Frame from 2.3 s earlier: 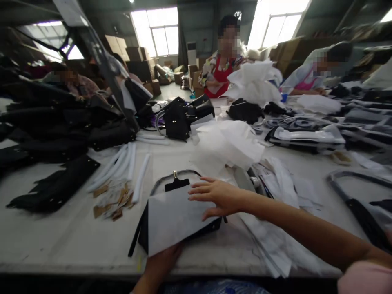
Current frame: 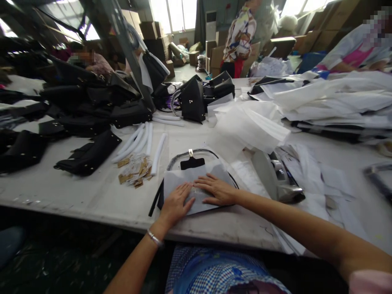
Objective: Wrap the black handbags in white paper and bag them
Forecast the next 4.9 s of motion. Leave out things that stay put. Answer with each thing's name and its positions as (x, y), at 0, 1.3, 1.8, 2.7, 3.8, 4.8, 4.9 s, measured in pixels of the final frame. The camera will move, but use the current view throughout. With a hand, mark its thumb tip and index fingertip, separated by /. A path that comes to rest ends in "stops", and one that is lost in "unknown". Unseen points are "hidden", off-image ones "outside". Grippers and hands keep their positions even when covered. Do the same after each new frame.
left hand: (193, 198)/(194, 184) (192, 200)/(196, 190) (190, 201)/(197, 192) (187, 196)/(191, 186) (189, 178)/(184, 177) (198, 202)/(198, 185) (200, 204)/(198, 184)
right hand: (203, 204)/(193, 187) (203, 202)/(194, 192) (203, 201)/(197, 195) (213, 194)/(202, 182) (201, 176)/(207, 176) (202, 176)/(204, 174) (199, 168)/(200, 165)

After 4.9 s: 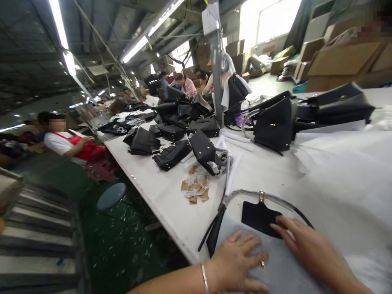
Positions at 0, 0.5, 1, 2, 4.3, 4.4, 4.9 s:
black handbag: (260, 247) (261, 261) (260, 260) (258, 257) (262, 261) stops
white wrapping paper sheet: (262, 257) (269, 276) (267, 277) (263, 273) stops
flat white foam pad: hidden hidden hidden hidden outside (289, 265) outside
left hand: outside/(270, 256) outside/(270, 260) outside/(264, 262) outside outside/(272, 291) outside/(270, 291) outside/(265, 290)
right hand: (273, 228)/(274, 222) (261, 219)/(257, 212) (267, 275)/(253, 254) (263, 271)/(263, 272) outside outside/(377, 262) outside/(258, 282)

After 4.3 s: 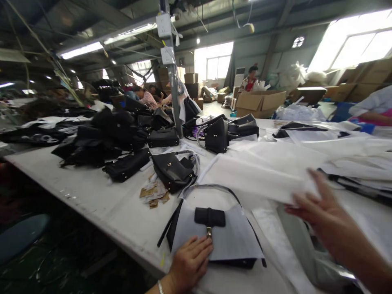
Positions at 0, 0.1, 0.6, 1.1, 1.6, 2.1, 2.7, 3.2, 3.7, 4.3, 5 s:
black handbag: (211, 233) (211, 233) (211, 233) (211, 233) (211, 233) (211, 233) (211, 233) (210, 232) (204, 233) (202, 227) (202, 234)
white wrapping paper sheet: (214, 238) (214, 238) (214, 238) (214, 238) (214, 238) (214, 238) (214, 238) (213, 237) (204, 235) (196, 222) (203, 237)
flat white foam pad: (260, 180) (220, 219) (206, 250) (205, 235) (209, 233) (211, 234) (213, 236) (214, 234) (206, 229) (195, 225) (206, 235)
left hand: (205, 259)/(214, 248) (205, 259)/(213, 248) (206, 262)/(210, 249) (206, 261)/(213, 249) (206, 261)/(213, 249) (207, 262)/(215, 250) (217, 264)/(218, 237) (213, 256)/(217, 237) (208, 252)/(211, 232) (191, 243)/(197, 229) (199, 249)/(207, 239)
right hand: (282, 202)/(281, 183) (256, 217)/(253, 199) (219, 266)/(204, 242) (211, 250)/(201, 234) (215, 248)/(206, 231) (215, 253)/(207, 232) (218, 250)/(211, 240) (241, 268)/(241, 272) (225, 269)/(227, 249) (240, 254)/(233, 248) (200, 165)/(201, 164)

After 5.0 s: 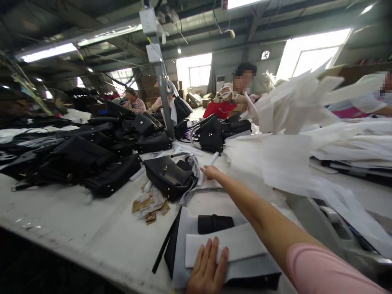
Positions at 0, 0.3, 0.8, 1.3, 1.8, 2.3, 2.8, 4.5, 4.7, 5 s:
black handbag: (217, 243) (217, 243) (217, 247) (221, 249) (220, 250) (222, 256) (229, 265) (225, 242) (219, 254) (219, 270)
white wrapping paper sheet: (219, 247) (219, 247) (217, 247) (222, 248) (221, 253) (222, 263) (230, 272) (219, 240) (216, 254) (220, 278)
flat white foam pad: (224, 245) (224, 245) (221, 242) (225, 244) (224, 246) (225, 252) (225, 253) (221, 236) (218, 247) (223, 271)
white foam tube: (207, 168) (213, 155) outside (242, 282) (237, 282) hidden hidden (248, 261) (252, 275) outside
left hand: (217, 264)/(226, 249) (214, 264)/(226, 248) (206, 261)/(226, 246) (224, 278)/(229, 246) (220, 274)/(232, 251) (229, 275)/(237, 255) (229, 278)/(235, 255) (215, 262)/(215, 240) (212, 268)/(224, 249) (218, 276)/(232, 260)
right hand: (200, 164)/(201, 164) (211, 163)/(214, 155) outside outside/(246, 283) (263, 281)/(251, 261) (287, 287)/(282, 258) (288, 283)/(270, 272) unknown

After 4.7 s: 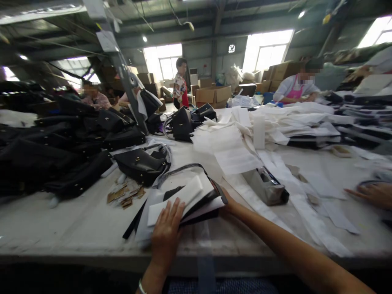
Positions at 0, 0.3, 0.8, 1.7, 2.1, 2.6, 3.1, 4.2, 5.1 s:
black handbag: (178, 206) (178, 215) stops
white wrapping paper sheet: (175, 206) (178, 219) stops
flat white foam pad: (176, 201) (180, 214) stops
white foam tube: (199, 211) (198, 228) (198, 228) hidden hidden hidden hidden hidden hidden
long white paper strip: (204, 233) (205, 239) (201, 183) (207, 213) (207, 217) (201, 209) (204, 207) (208, 218) (211, 221)
left hand: (178, 221)/(184, 204) (183, 225)/(193, 212) (181, 235)/(193, 220) (182, 228)/(191, 213) (199, 232)/(195, 213) (201, 229)/(205, 214) (202, 231)/(206, 215) (199, 231)/(205, 215) (206, 233)/(205, 213)
right hand: (208, 190)/(204, 184) (220, 180)/(216, 177) (190, 180)/(193, 180) (211, 221)/(197, 218) (212, 226)/(200, 221) (205, 203)/(195, 201) (193, 201)/(196, 201) (229, 264)/(223, 267) (217, 231)/(211, 231)

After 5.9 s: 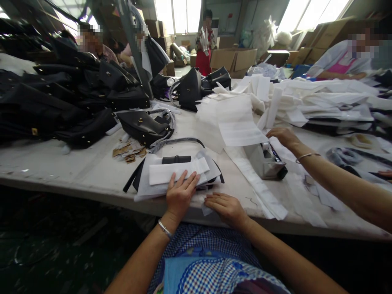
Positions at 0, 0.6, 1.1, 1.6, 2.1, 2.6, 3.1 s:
long white paper strip: (203, 184) (202, 177) (197, 169) stops
right hand: (213, 205)/(203, 204) (208, 188)/(202, 189) (196, 173)/(197, 172) (203, 166)/(202, 166) unknown

